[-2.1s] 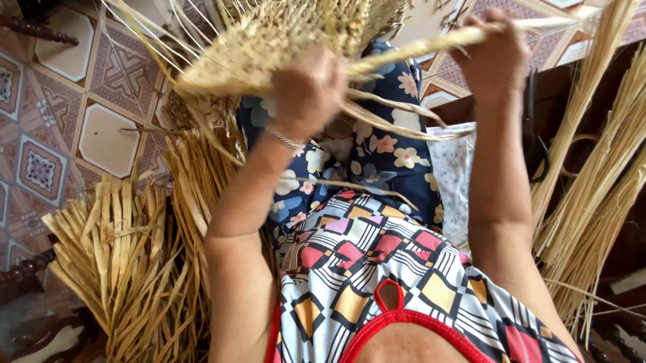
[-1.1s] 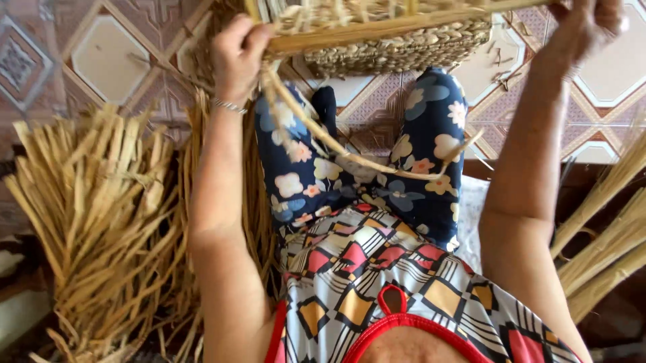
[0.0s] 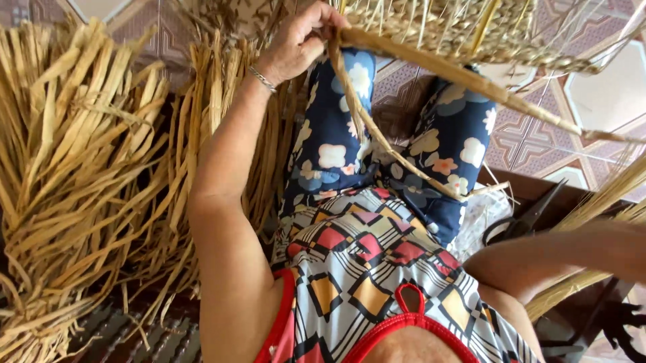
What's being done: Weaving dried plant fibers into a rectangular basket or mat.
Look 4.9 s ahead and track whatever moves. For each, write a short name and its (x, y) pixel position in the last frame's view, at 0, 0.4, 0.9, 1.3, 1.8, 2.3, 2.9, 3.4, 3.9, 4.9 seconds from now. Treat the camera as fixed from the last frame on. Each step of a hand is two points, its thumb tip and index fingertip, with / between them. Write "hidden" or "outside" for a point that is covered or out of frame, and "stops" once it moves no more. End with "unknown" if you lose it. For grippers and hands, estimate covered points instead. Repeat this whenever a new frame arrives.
woven rectangular basket: (444, 28) (453, 31) (453, 27) (456, 22) (454, 20) (439, 18) (440, 25) (452, 20) (449, 17) (466, 11)
dried fiber strand: (485, 89) (422, 67) (410, 87) (405, 74) (377, 57) outside (483, 42) (467, 53) (454, 104) (450, 90)
dried fiber strand: (399, 159) (407, 118) (418, 129) (407, 129) (409, 136) (415, 143) (412, 138) (411, 138) (370, 65) (370, 65)
left hand: (327, 37)/(339, 22) (354, 48)/(361, 28) (365, 43)/(358, 37) (367, 18)/(357, 28) (363, 28)/(355, 11) (378, 29)/(364, 20) (352, 30)/(353, 26) (359, 45)/(360, 28) (367, 9)/outside (384, 13)/(388, 6)

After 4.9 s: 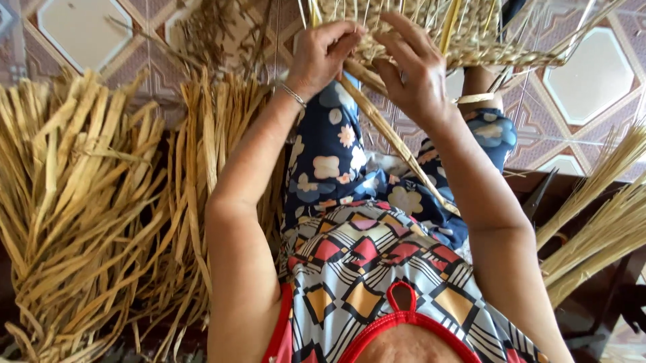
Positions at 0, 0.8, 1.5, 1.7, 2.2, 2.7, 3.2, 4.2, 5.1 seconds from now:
woven rectangular basket: (429, 28) (417, 43) (429, 44) (432, 45) stops
dried fiber strand: (424, 96) (381, 102) (368, 84) (383, 87) (426, 95) (460, 82) (462, 66) (450, 79) (455, 102)
dried fiber strand: (399, 143) (477, 74) (486, 92) (456, 113) (448, 91) (463, 112) (463, 112) (392, 97) (507, 105)
left hand: (358, 37)/(361, 31) (361, 96)/(356, 75) (348, 58)/(347, 56) (360, 45)/(353, 43) (365, 52)/(371, 44) (374, 93)/(373, 70) (368, 72)/(364, 65) (369, 48)/(369, 25) (369, 84)/(383, 65)
right hand: (378, 58)/(376, 46) (383, 63)/(400, 62) (362, 62)/(391, 68) (374, 66)/(392, 79) (382, 86)/(384, 79) (388, 64)/(397, 66) (390, 63)/(413, 62) (384, 99)/(403, 87) (419, 76)/(421, 79)

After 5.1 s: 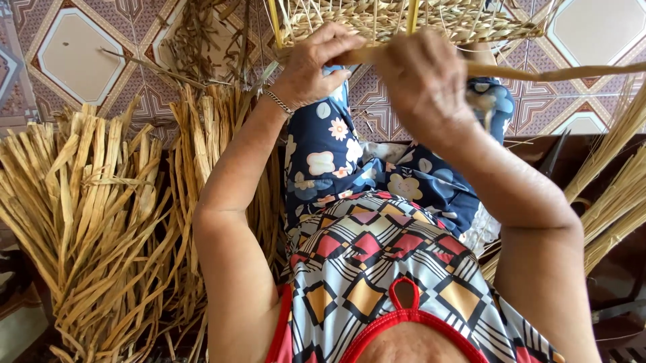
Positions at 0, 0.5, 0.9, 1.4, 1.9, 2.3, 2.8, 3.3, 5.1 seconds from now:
woven rectangular basket: (409, 20) (394, 23) (398, 23) (394, 27) (399, 32) (399, 31) (399, 28) (396, 24) (395, 14)
dried fiber strand: (411, 88) (411, 108) (411, 108) (411, 108) (406, 108) (459, 55) (504, 75) (446, 47) (480, 61)
dried fiber strand: (495, 71) (491, 45) (483, 60) (489, 41) (480, 94) (464, 101) (447, 109) (433, 115) (429, 126)
left hand: (348, 68)/(359, 45) (347, 56)/(349, 40) (356, 51)/(354, 35) (344, 51)/(348, 43) (348, 31)/outside (348, 46)/(361, 31) (365, 56)/(370, 49) (374, 49)/(366, 43) (342, 32)/outside
right hand: (393, 53)/(395, 57) (408, 33)/(415, 39) (402, 43)/(407, 43) (368, 35)/(391, 37) (378, 80)/(390, 63) (399, 59)/(408, 55) (392, 57)/(395, 50) (419, 47)/(419, 54) (549, 73)/(558, 73)

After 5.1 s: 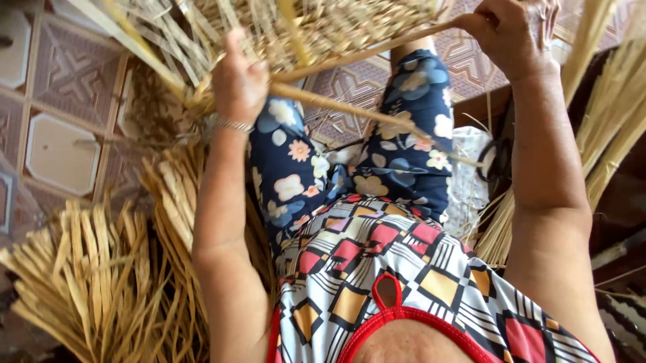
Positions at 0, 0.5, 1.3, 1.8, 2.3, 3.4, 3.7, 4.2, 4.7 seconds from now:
woven rectangular basket: (283, 35) (280, 11) (276, 19) (259, 13) (265, 19) (407, 13) stops
black scissors: (497, 156) (497, 156) (520, 131) (549, 148) (523, 120) (616, 146) (624, 132) (615, 102) (526, 128)
dried fiber strand: (384, 45) (356, 51) (321, 57) (343, 70) (333, 64) (346, 59) (386, 59) (388, 60) (363, 43)
dried fiber strand: (373, 116) (373, 125) (369, 115) (364, 125) (363, 127) (379, 105) (352, 88) (353, 80) (386, 91)
left hand: (260, 60)/(243, 31) (248, 65)/(228, 38) (235, 62)/(210, 23) (238, 61)/(216, 25) (237, 67)/(216, 34) (389, 115)/(392, 101) (395, 66)/(397, 50) (387, 71)/(388, 53) (327, 106)/(324, 99)

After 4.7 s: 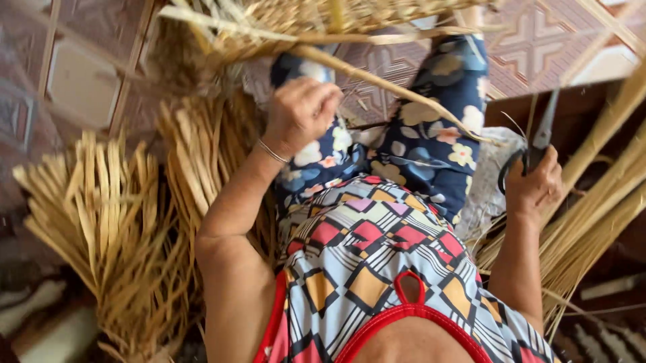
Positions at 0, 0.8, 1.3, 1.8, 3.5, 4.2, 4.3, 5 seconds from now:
woven rectangular basket: (313, 20) (332, 52) (322, 32) (274, 54) (326, 42) (322, 40) (324, 40) (321, 35)
black scissors: (533, 149) (366, 165) stops
dried fiber strand: (384, 38) (379, 89) hidden hidden (373, 72) (401, 46) (417, 61) (424, 85)
dried fiber strand: (399, 91) (409, 129) hidden hidden (381, 114) (307, 80) (311, 81) (432, 60)
long pale fiber strand: hidden hidden hidden hidden (500, 81) (415, 41) (422, 60) (401, 101)
left hand: (337, 98)/(335, 90) (301, 46)/(305, 50) (321, 9)/(317, 4) unknown
right hand: (516, 162)/(549, 146) (327, 74)/(321, 68) (311, 76)/(305, 68) (308, 78)/(303, 65) (495, 91)/(486, 84) (308, 60)/(318, 60) (317, 66)/(314, 58) (324, 76)/(324, 65)

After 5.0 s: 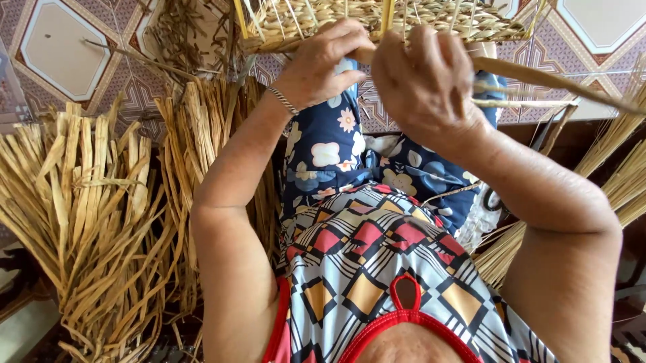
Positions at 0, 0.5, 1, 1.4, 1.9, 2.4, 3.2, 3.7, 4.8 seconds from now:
woven rectangular basket: (389, 20) (386, 20) (386, 16) (385, 17) (388, 18) (379, 16) (379, 15) (375, 10) (379, 19)
dried fiber strand: (495, 93) hidden hidden hidden (464, 80) (499, 45) hidden hidden hidden
dried fiber strand: (505, 69) (509, 114) (459, 57) (509, 59) (485, 36) (510, 34) (484, 62) (537, 55) (524, 70)
long pale fiber strand: (535, 103) (535, 103) (535, 103) (535, 103) (501, 85) (540, 65) outside outside (496, 27)
left hand: (366, 74)/(370, 49) (380, 62)/(361, 58) (360, 42)/(352, 41) (355, 26)/(350, 32) (368, 10)/outside (363, 4)/outside (373, 21)/(373, 11) (372, 2)/outside (381, 54)/(374, 41)
right hand: (387, 65)/(389, 53) (399, 65)/(419, 53) (399, 63)/(412, 49) (372, 38)/(398, 37) (386, 78)/(411, 54) (424, 1)/outside (582, 47)/(594, 29) (398, 4)/(395, 9) (407, 10)/(406, 13)

